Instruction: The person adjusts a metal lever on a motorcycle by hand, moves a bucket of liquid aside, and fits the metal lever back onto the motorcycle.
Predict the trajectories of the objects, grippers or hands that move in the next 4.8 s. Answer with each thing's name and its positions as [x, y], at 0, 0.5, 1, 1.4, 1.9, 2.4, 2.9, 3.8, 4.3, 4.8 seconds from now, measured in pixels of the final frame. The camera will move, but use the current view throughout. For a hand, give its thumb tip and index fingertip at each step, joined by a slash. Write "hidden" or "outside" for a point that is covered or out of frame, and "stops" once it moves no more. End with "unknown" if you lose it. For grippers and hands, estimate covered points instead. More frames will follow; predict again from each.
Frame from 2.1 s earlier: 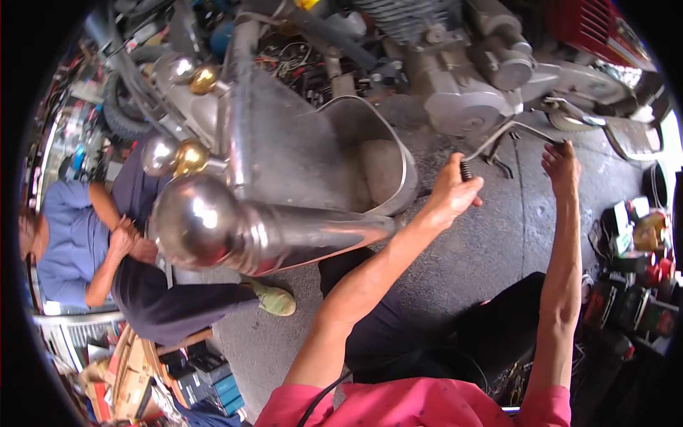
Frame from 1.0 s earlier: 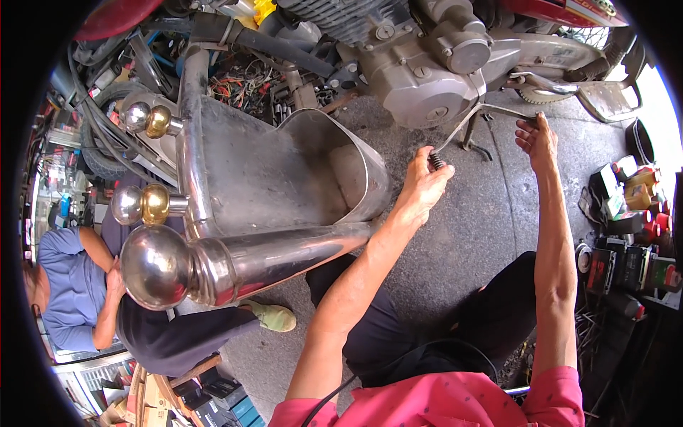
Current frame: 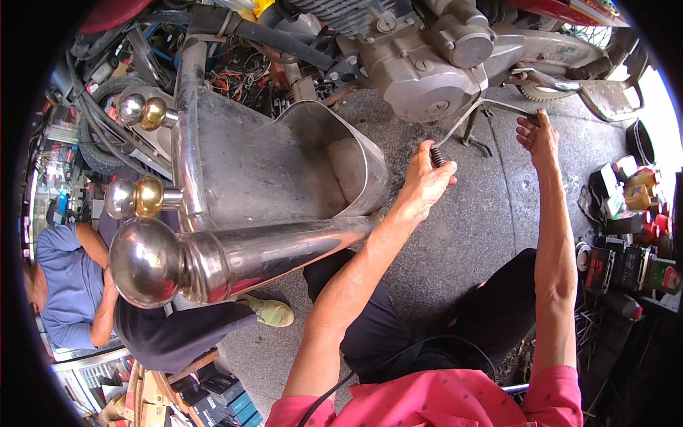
left hand: [454, 163]/[436, 145] [455, 164]/[434, 144] [454, 164]/[434, 144] [452, 163]/[436, 143] [445, 165]/[434, 143] [452, 164]/[436, 143] [453, 163]/[437, 145] [445, 162]/[436, 144] [440, 168]/[431, 144] [449, 167]/[435, 144]

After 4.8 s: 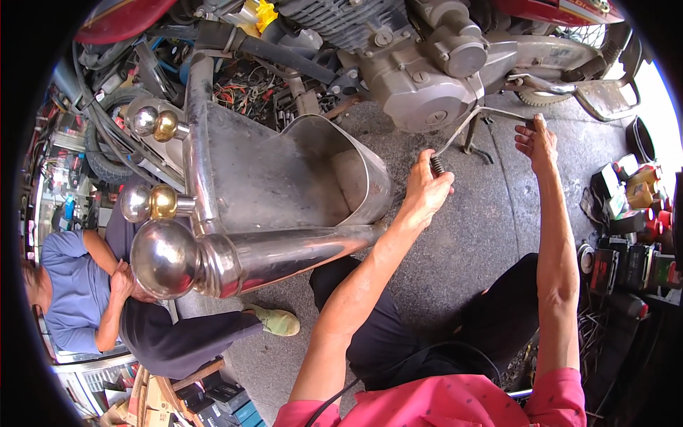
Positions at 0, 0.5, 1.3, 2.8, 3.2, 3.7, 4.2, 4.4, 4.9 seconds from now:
left hand: [450, 175]/[435, 153] [452, 174]/[435, 153] [455, 174]/[437, 153] [457, 162]/[443, 151] [461, 168]/[442, 151] [462, 166]/[445, 150] [452, 159]/[439, 148] [456, 158]/[446, 150] [448, 153]/[444, 153]
right hand: [537, 115]/[526, 124] [537, 116]/[526, 123] [538, 116]/[527, 124] [536, 115]/[530, 115] [537, 115]/[531, 115] [540, 118]/[537, 123] [536, 122]/[532, 124] [541, 123]/[535, 126] [549, 110]/[535, 112]

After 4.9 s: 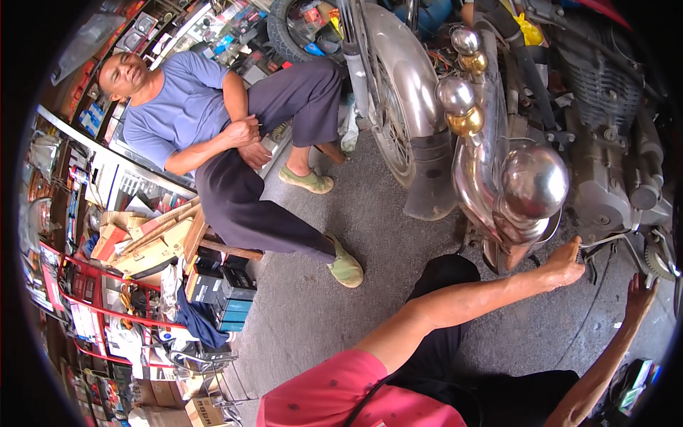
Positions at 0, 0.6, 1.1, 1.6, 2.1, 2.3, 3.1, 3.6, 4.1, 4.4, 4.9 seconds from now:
metal gear shift lever: [621, 236] [624, 235] [621, 234] [623, 236] [623, 236] [625, 237] [623, 234] [624, 237] [626, 238] [622, 236] [590, 235]
left hand: [582, 250]/[578, 247] [582, 268]/[579, 242] [585, 268]/[577, 238] [585, 268]/[579, 244] [583, 265]/[575, 241] [583, 265]/[575, 241] [583, 261]/[574, 239] [583, 263]/[575, 241] [583, 262]/[572, 238] [582, 262]/[572, 241] [581, 252]/[575, 236]
right hand: [656, 278]/[648, 271] [656, 302]/[654, 298] [650, 275]/[650, 276] [634, 286]/[652, 277] [630, 284]/[652, 279] unknown

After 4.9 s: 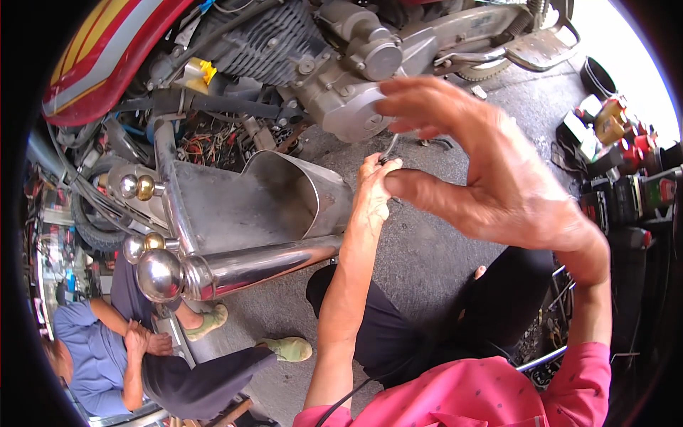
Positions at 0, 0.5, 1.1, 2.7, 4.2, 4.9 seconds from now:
metal gear shift lever: [395, 139] [435, 99] hidden [415, 99] [428, 104] [423, 107]
left hand: [399, 160]/[388, 153] [396, 165]/[384, 157] [401, 170]/[389, 162] [412, 165]/[385, 157] [408, 167]/[397, 153] [403, 169]/[398, 157]
right hand: [415, 159]/[408, 84] [471, 221]/[475, 193] [494, 186]/[488, 149] [532, 141]/[523, 115] [606, 37]/[603, 27] [477, 85]/[483, 107]

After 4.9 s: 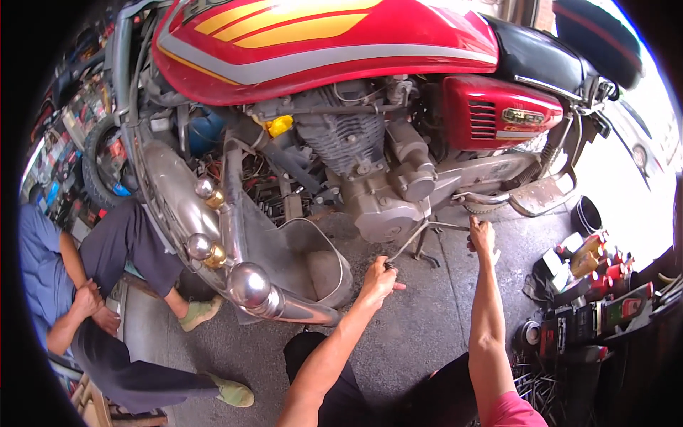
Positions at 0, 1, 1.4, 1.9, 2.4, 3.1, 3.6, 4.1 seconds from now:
left hand: [395, 270]/[392, 259] [398, 273]/[390, 256] [399, 274]/[391, 257] [408, 275]/[392, 258] [409, 274]/[392, 259] [401, 273]/[391, 258] stops
right hand: [476, 215]/[474, 234] [478, 214]/[480, 220] stops

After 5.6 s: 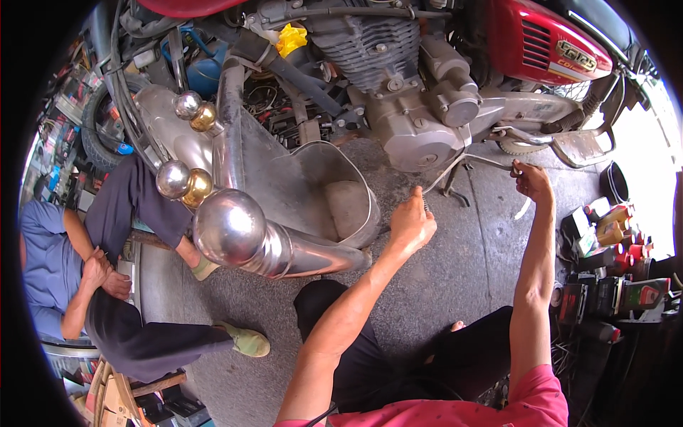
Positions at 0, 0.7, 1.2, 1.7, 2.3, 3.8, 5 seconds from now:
metal gear shift lever: [465, 155] [477, 155] [468, 154] [471, 154] [484, 158] [470, 155] [467, 154]
left hand: [428, 212]/[418, 188] [437, 215]/[425, 188] [435, 213]/[424, 188] [427, 220]/[425, 189] [601, 301]/[628, 267] [440, 219]/[425, 184] [429, 207]/[422, 192]
right hand: [518, 160]/[517, 168] [525, 159]/[524, 168] [512, 160]/[520, 171] [512, 161]/[518, 170] [512, 162]/[514, 182] [517, 161]/[518, 173] [512, 161]/[520, 176]

